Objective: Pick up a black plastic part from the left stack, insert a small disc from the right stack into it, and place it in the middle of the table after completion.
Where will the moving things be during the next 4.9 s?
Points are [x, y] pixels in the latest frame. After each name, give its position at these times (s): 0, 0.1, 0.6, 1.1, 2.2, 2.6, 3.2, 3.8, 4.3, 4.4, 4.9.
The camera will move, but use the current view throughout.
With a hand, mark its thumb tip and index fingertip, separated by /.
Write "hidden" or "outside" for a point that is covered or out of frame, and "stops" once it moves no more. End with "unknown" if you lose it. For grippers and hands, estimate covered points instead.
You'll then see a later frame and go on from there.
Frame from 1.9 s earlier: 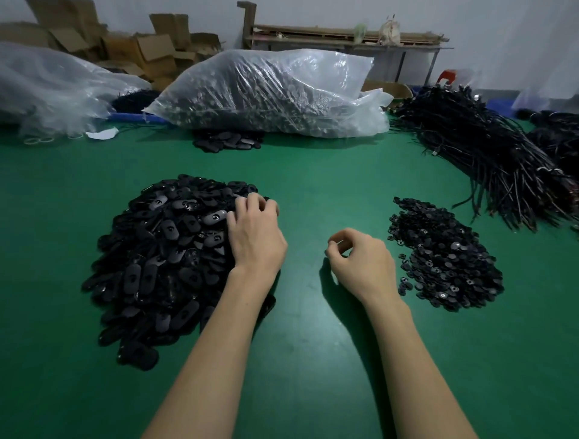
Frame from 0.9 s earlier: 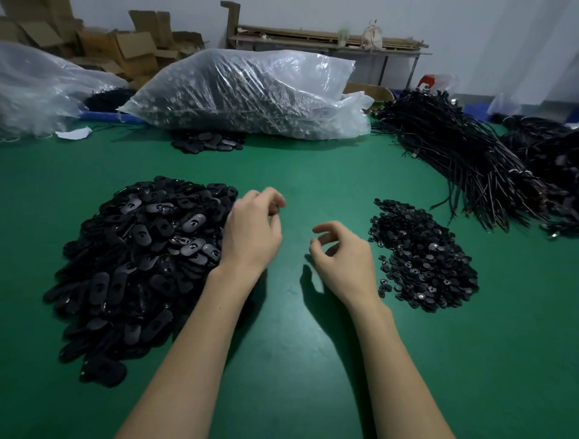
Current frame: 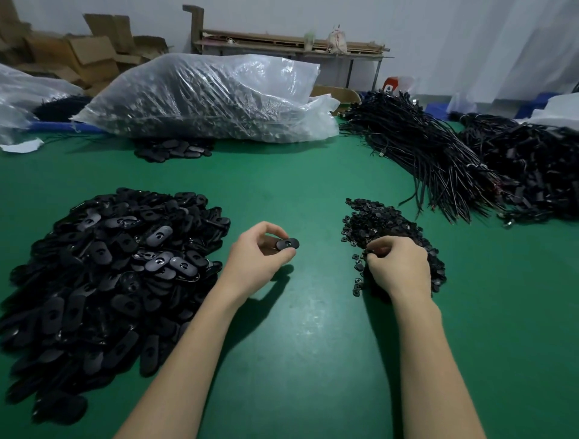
black oval plastic part: [287, 244] [285, 245] [287, 243] [292, 247] [300, 243] [296, 242] [299, 247] [292, 245] [299, 256] [301, 252] [284, 207]
small black disc: hidden hidden [345, 238] [324, 240] hidden hidden hidden hidden hidden hidden hidden
left hand: [292, 248]/[287, 238] [291, 250]/[285, 239] [291, 245]/[296, 230] [292, 237]/[293, 231] [294, 244]/[296, 241] [294, 246]/[295, 242] [294, 249]/[296, 245] [291, 250]/[293, 247] [288, 242]/[284, 231] [285, 237]/[281, 230] [282, 238]/[281, 240]
right hand: [376, 255]/[368, 244] [377, 252]/[367, 245] [345, 239]/[346, 234] [326, 239]/[325, 237] [302, 241]/[306, 240] [302, 244]/[304, 243] [303, 250]/[304, 245] [298, 249]/[301, 249] [308, 253]/[308, 248] [310, 250]/[310, 247] [286, 199]/[292, 198]

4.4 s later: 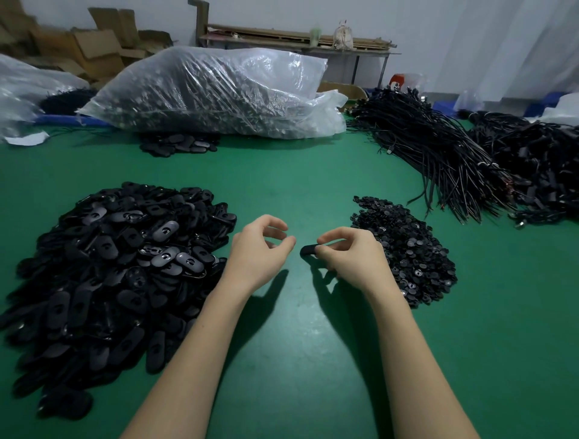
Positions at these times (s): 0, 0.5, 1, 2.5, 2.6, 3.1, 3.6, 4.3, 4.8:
black oval plastic part: [310, 250] [292, 204] [297, 208] stops
black oval plastic part: hidden hidden hidden [285, 225] [285, 225] [292, 231] [297, 233] stops
left hand: [293, 234]/[289, 227] [290, 236]/[289, 238] [281, 249]/[282, 246] [282, 220]/[282, 221] [280, 223]/[280, 221] [283, 228]/[287, 223] [288, 235]/[290, 228] [295, 235]/[294, 230] [294, 238]/[295, 232]
right hand: [318, 248]/[318, 245] [294, 196]/[299, 195] [226, 215]/[223, 212] [371, 244]/[364, 231] [376, 243]/[369, 234] [339, 225]/[339, 220] [307, 234]/[306, 231] [302, 229]/[303, 228] [302, 233]/[305, 233]

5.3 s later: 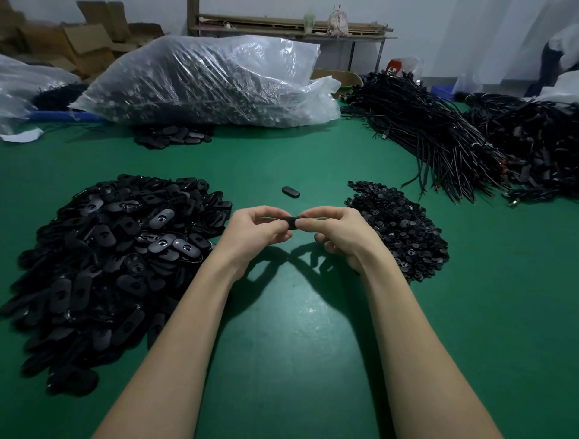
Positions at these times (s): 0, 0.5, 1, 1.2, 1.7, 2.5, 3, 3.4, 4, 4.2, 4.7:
black oval plastic part: [290, 223] [288, 214] [290, 212] [291, 213] [294, 215] [294, 220] [292, 220] [288, 223] [290, 223] [292, 223] [286, 194]
left hand: [286, 227]/[290, 221] [286, 219]/[285, 214] [286, 216]/[285, 211] [288, 217]/[288, 212] [289, 219]/[290, 213] [288, 224]/[289, 220] [286, 223]/[287, 219] [287, 227]/[287, 224] [285, 220]/[282, 218] [283, 217]/[279, 212] [283, 217]/[282, 219]
right hand: [295, 224]/[299, 220] [293, 210]/[294, 209] [299, 208]/[298, 212] [299, 209]/[298, 213] [299, 211]/[299, 212] [300, 224]/[300, 220] [296, 223]/[299, 219] [295, 227]/[297, 224] [292, 229]/[287, 218] [292, 229]/[291, 219] [285, 187]/[298, 177]

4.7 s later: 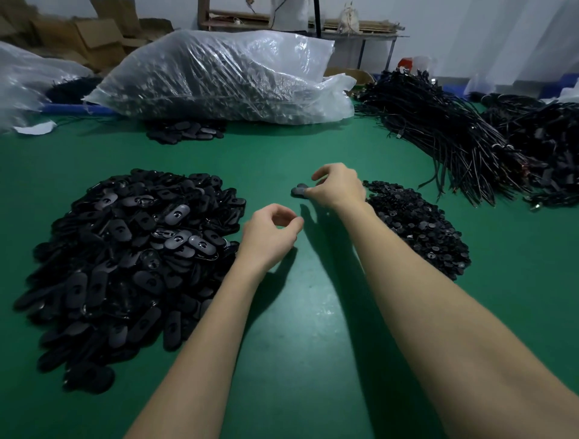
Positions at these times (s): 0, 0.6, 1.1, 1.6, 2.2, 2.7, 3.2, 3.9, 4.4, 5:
black oval plastic part: hidden hidden hidden hidden [305, 213] [306, 223] [303, 222] [300, 220] [305, 226] [310, 223]
small black disc: hidden hidden hidden hidden hidden hidden hidden [348, 209] [318, 218] hidden
left hand: [300, 216]/[298, 218] [304, 222]/[306, 224] [301, 224]/[303, 230] [288, 229]/[290, 226] [303, 215]/[297, 207] [305, 227]/[304, 217] [302, 226]/[301, 216] [301, 222]/[308, 208] [302, 222]/[312, 215] [301, 221]/[304, 216]
right hand: [301, 185]/[313, 175] [290, 199]/[291, 202] [253, 205]/[231, 194] [253, 197]/[246, 193] [318, 211]/[309, 206] [345, 214]/[340, 211] [384, 223]/[375, 218] [353, 207]/[347, 205] [319, 220]/[321, 218] [318, 220]/[318, 219]

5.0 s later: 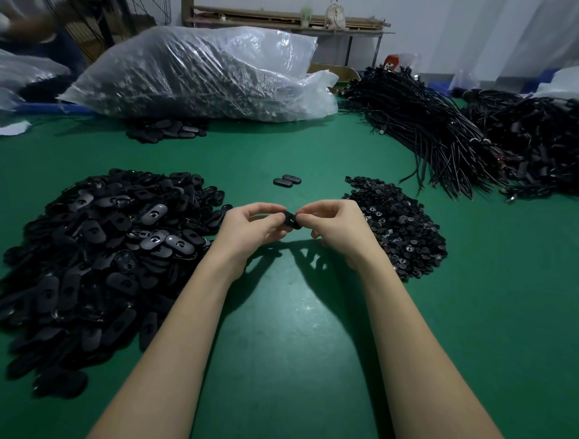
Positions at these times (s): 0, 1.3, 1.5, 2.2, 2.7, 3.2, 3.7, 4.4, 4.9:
left hand: [281, 218]/[284, 213] [285, 225]/[280, 217] [283, 226]/[279, 217] [286, 230]/[285, 223] [284, 235]/[286, 226] [283, 235]/[286, 228] [282, 236]/[285, 228] [282, 234]/[286, 229] [276, 222]/[280, 218]
right hand: [298, 216]/[298, 216] [293, 221]/[295, 219] [290, 222]/[295, 221] [292, 226]/[294, 225] [291, 229]/[295, 229] [290, 229]/[294, 229] [289, 231]/[293, 232] [292, 232]/[293, 232] [285, 224]/[284, 221]

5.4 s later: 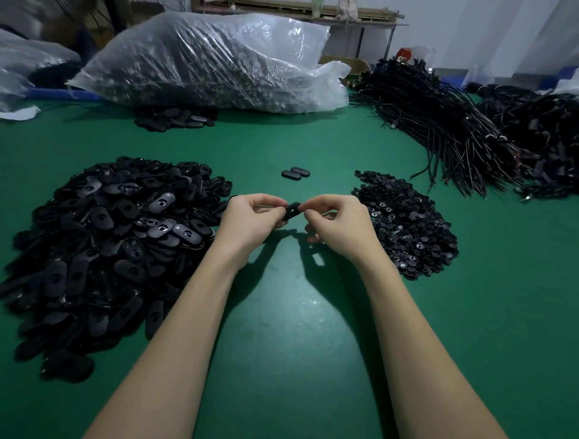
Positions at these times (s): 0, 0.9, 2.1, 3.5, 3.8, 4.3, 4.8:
black oval plastic part: [291, 211] [298, 211] [300, 212] [292, 210] [303, 193] hidden hidden
left hand: [281, 213]/[287, 208] [288, 217]/[292, 209] [295, 217]/[299, 209] [292, 215]/[295, 211] [290, 203]/[282, 196] [297, 214]/[298, 217] [292, 223]/[292, 228]
right hand: [311, 212]/[301, 211] [307, 206]/[309, 206] [299, 209]/[308, 208] [299, 214]/[299, 212] [310, 190]/[312, 189] [274, 176]/[268, 180] [244, 197]/[236, 196]

